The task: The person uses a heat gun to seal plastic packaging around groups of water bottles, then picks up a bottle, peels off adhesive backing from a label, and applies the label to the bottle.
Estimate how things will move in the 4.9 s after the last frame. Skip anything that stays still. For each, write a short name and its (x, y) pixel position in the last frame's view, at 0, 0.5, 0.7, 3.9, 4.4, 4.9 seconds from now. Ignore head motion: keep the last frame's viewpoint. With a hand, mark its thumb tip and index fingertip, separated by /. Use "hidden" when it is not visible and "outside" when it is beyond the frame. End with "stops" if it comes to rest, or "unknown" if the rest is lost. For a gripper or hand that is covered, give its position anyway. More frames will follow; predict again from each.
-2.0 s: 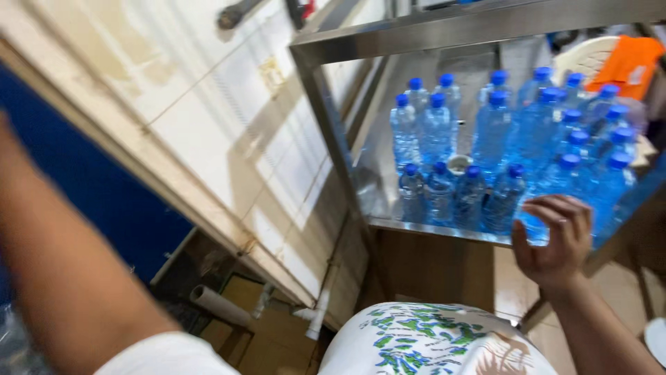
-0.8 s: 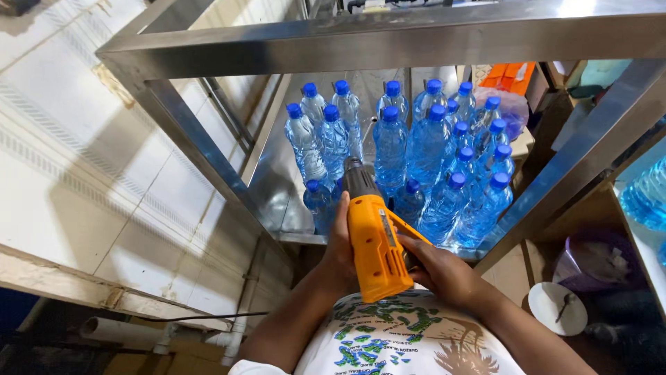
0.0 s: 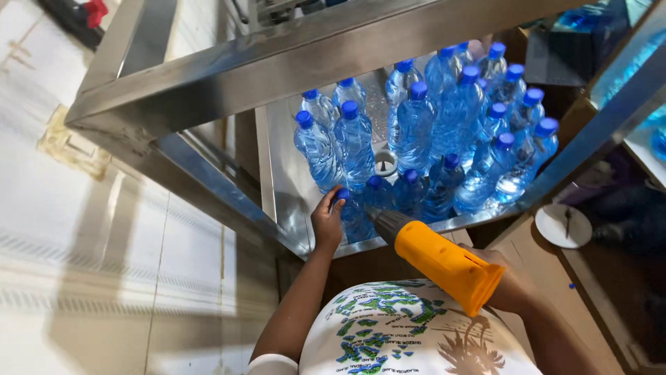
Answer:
orange heat gun with black cord: (439, 260) (434, 253) (428, 245) (421, 142) (459, 160) (456, 94)
left hand: (342, 202)/(338, 185) (342, 200)/(342, 188) (333, 199)/(338, 187) (163, 344)/outside (259, 266)/(274, 242) (267, 268)/(283, 246)
right hand: (434, 266)/(429, 237) (441, 273)/(439, 250) (439, 260)/(436, 240) (431, 178)/(426, 178) (463, 200)/(453, 187) (456, 113)/(454, 112)

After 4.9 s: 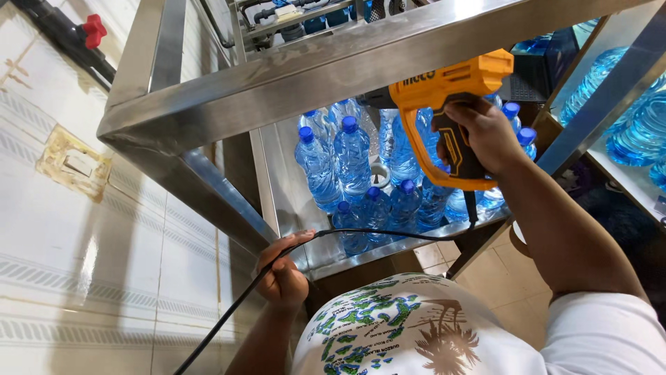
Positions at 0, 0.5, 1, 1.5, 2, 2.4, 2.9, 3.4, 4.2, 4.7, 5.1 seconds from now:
orange heat gun with black cord: (445, 92) (424, 105) (403, 105) (459, 131) (536, 154) (535, 85) (509, 77) (573, 151) (558, 76) (534, 101) (524, 224)
left hand: (277, 263)/(290, 241) (283, 268)/(299, 245) (285, 266)/(299, 245) (280, 270)/(296, 243) (277, 281)/(292, 251) (286, 280)/(296, 254) (286, 278)/(297, 252) (284, 289)/(302, 257) (289, 289)/(298, 262) (289, 291)/(297, 265) (333, 335)/(363, 283)
right hand: (447, 108)/(444, 109) (425, 78)/(416, 96) (397, 71)/(384, 82) (479, 159)/(457, 161) (543, 181)/(519, 180) (540, 104)/(521, 106) (506, 91)/(496, 98) (565, 177)/(555, 174) (556, 100)/(553, 101) (531, 129)/(523, 127) (525, 250)/(519, 248)

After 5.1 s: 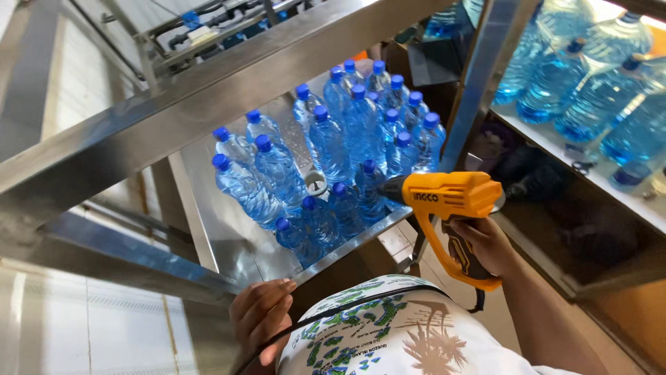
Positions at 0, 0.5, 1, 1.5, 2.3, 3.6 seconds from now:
orange heat gun with black cord: (445, 200) (446, 181) (428, 189) (402, 183) (365, 201) (500, 172)
left hand: (265, 362)/(293, 299) (256, 354)/(279, 303) (269, 350)/(287, 309) (267, 351)/(287, 309) (272, 323)/(294, 302) (264, 337)/(291, 301)
right hand: (451, 223)/(447, 222) (448, 207)/(443, 208) (434, 213)/(428, 209) (413, 208)/(409, 211) (378, 230)/(376, 229) (498, 200)/(484, 198)

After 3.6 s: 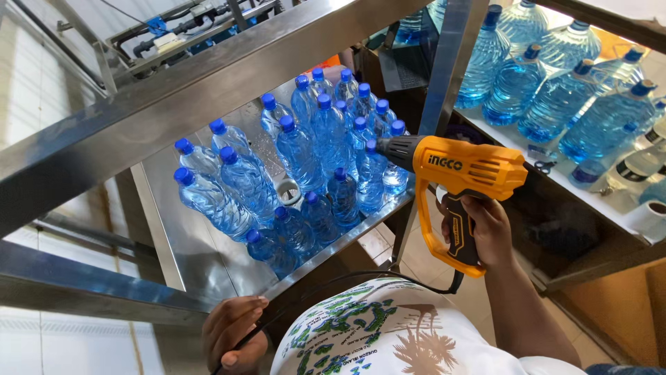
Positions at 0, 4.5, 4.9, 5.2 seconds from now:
orange heat gun with black cord: (463, 172) (379, 19) (334, 1) outside
left hand: (230, 352)/(261, 312) (513, 5)/(500, 37) (337, 63)/(318, 76) (402, 45)/(390, 43)
right hand: (463, 199)/(450, 197) (394, 17)/(394, 35) outside/(350, 10) outside/(335, 2)

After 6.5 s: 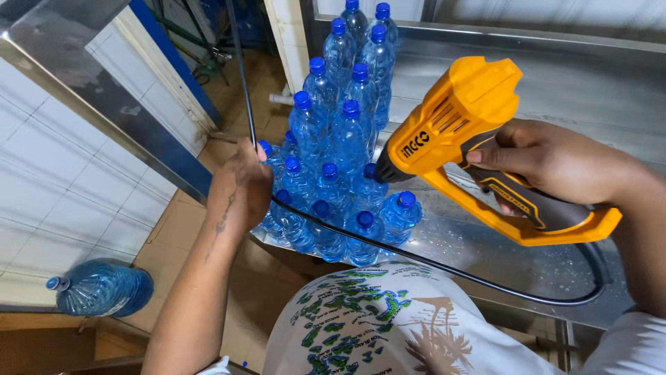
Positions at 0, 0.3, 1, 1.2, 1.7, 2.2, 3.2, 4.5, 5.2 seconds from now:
orange heat gun with black cord: (450, 127) (438, 120) (350, 144) (335, 122) (286, 146) (256, 71) outside (496, 76) outside
left hand: (256, 168)/(262, 161) (246, 160)/(252, 166) (221, 159)/(220, 175) (214, 156)/(213, 173) (223, 157)/(227, 166) (40, 98)/(38, 90) (72, 53)/(69, 26) (233, 129)/(237, 130) (250, 156)/(258, 143)
right hand: (468, 155)/(470, 175) (454, 154)/(451, 171) (365, 181)/(351, 168) (350, 153)/(341, 151) (301, 167)/(298, 166) (256, 93)/(269, 94) (275, 26)/(281, 36) (504, 97)/(484, 108) outside/(444, 2)

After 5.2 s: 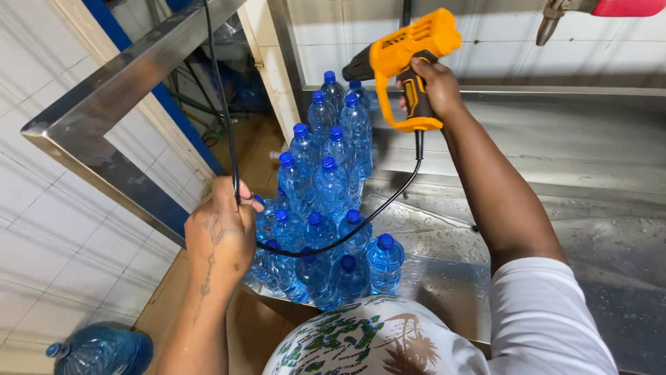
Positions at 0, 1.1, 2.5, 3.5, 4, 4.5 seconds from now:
orange heat gun with black cord: (408, 54) (375, 156) (436, 240) (396, 244) (284, 309) (112, 238)
left hand: (238, 207)/(245, 195) (232, 209)/(238, 203) (233, 217)/(232, 214) (149, 169)/(132, 148) (127, 217)/(124, 207) (105, 235)/(116, 206)
right hand: (412, 61)/(404, 70) (386, 176)/(392, 194) (461, 277)/(461, 278) (411, 289)/(390, 283) (197, 340)/(237, 281) (61, 250)/(74, 196)

